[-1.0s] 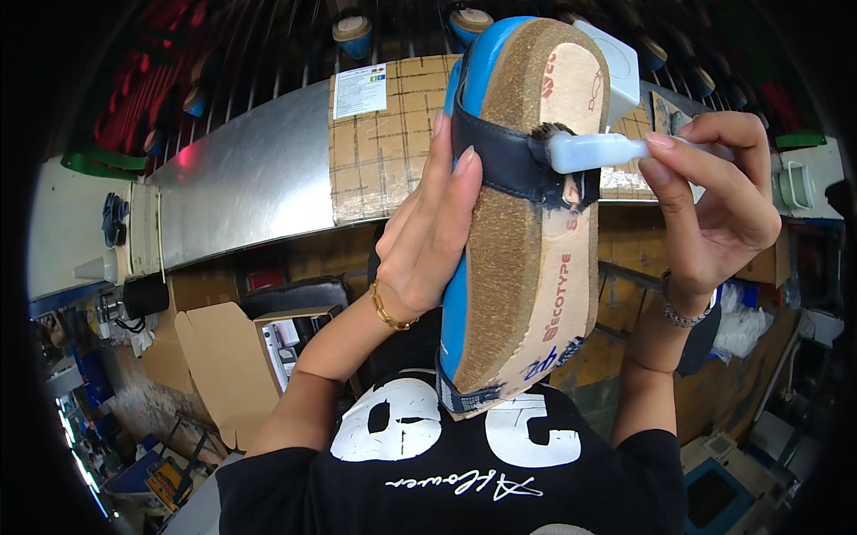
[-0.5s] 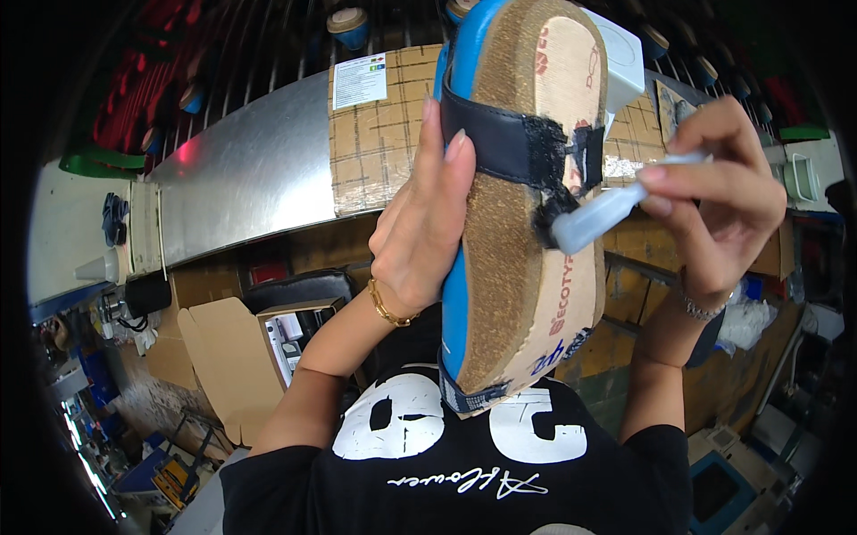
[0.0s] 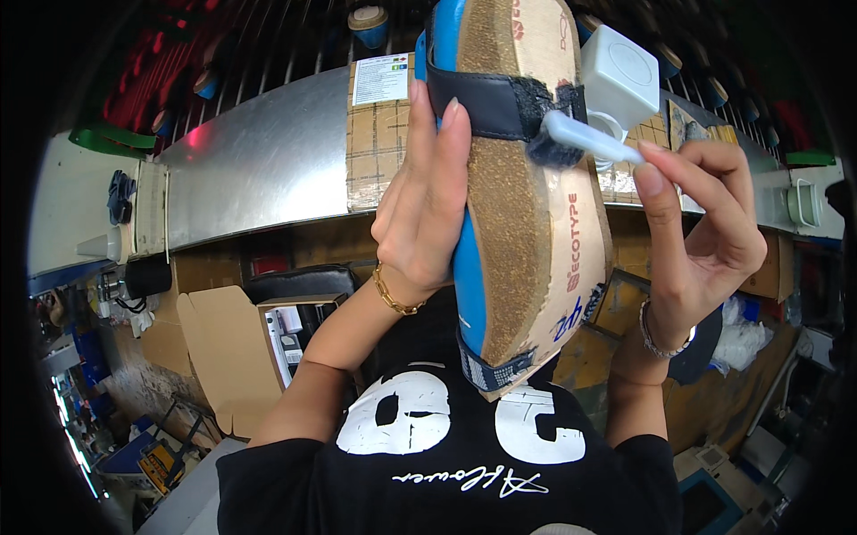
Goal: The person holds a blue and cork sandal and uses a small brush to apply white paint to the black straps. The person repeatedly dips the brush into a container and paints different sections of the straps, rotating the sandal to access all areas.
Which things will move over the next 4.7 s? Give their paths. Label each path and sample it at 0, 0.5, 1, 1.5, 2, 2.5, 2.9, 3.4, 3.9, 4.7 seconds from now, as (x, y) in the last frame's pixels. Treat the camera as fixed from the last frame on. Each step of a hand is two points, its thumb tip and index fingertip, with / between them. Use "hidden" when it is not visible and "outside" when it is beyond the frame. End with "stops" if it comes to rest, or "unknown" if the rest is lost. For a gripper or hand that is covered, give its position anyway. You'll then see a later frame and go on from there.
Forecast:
blue and cork sandal with black straps: (520, 187) (517, 194) (502, 192) (477, 162) (481, 173) (467, 156) (456, 172) (449, 200) (398, 179) (429, 185)
small white-handled brush: (603, 144) (611, 209) (570, 304) (580, 259) (571, 257) (521, 332) (494, 331) (552, 305) (610, 293) (618, 157)
left hand: (464, 165)/(403, 99) (473, 158)/(424, 80) (449, 127)/(383, 62) (459, 120)/(377, 52) (458, 124)/(384, 49) (450, 132)/(366, 57) (442, 137)/(407, 75) (467, 143)/(442, 82) (453, 188)/(433, 112) (350, 115)/(465, 116)
right hand: (641, 176)/(647, 143) (632, 216)/(642, 184) (594, 309)/(603, 284) (591, 252)/(592, 218) (592, 262)/(603, 231) (550, 316)/(538, 303) (537, 308)/(510, 302) (565, 289)/(580, 271) (610, 268)/(623, 238) (634, 160)/(624, 166)

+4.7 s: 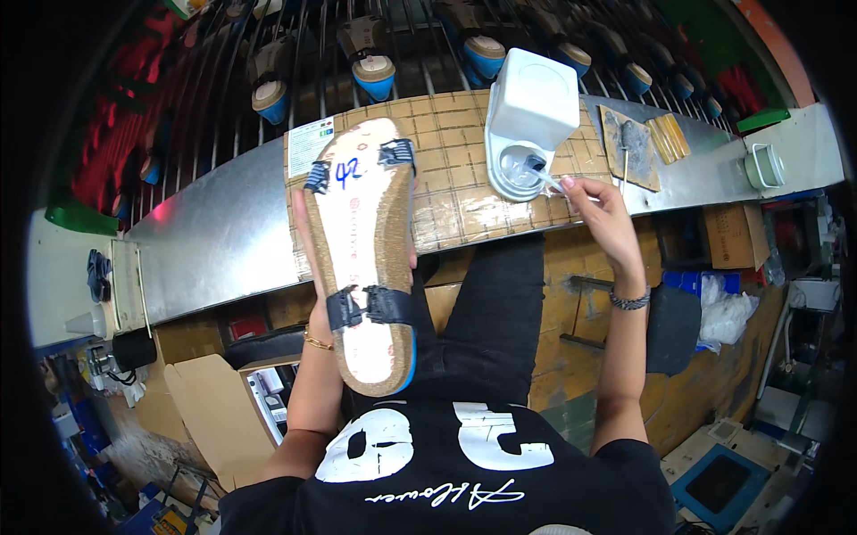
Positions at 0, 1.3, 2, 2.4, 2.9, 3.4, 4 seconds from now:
blue and cork sandal with black straps: (364, 247) (439, 265) (408, 256) (412, 273) (408, 260) (398, 250) (328, 224)
small white-handled brush: (549, 179) (504, 252) (458, 196) (475, 218) (464, 296) (464, 361) (447, 304)
left hand: (283, 195)/(389, 174) (334, 266)/(470, 224) (303, 225)/(437, 182) (286, 207)/(438, 163) (270, 178)/(397, 138) (274, 177)/(376, 138) (202, 223)/(258, 157)
right hand: (565, 180)/(558, 186) (528, 240)/(524, 215) (502, 217)/(504, 190) (504, 218)/(492, 192) (497, 293)/(477, 267) (488, 362)/(470, 329) (476, 309)/(460, 287)

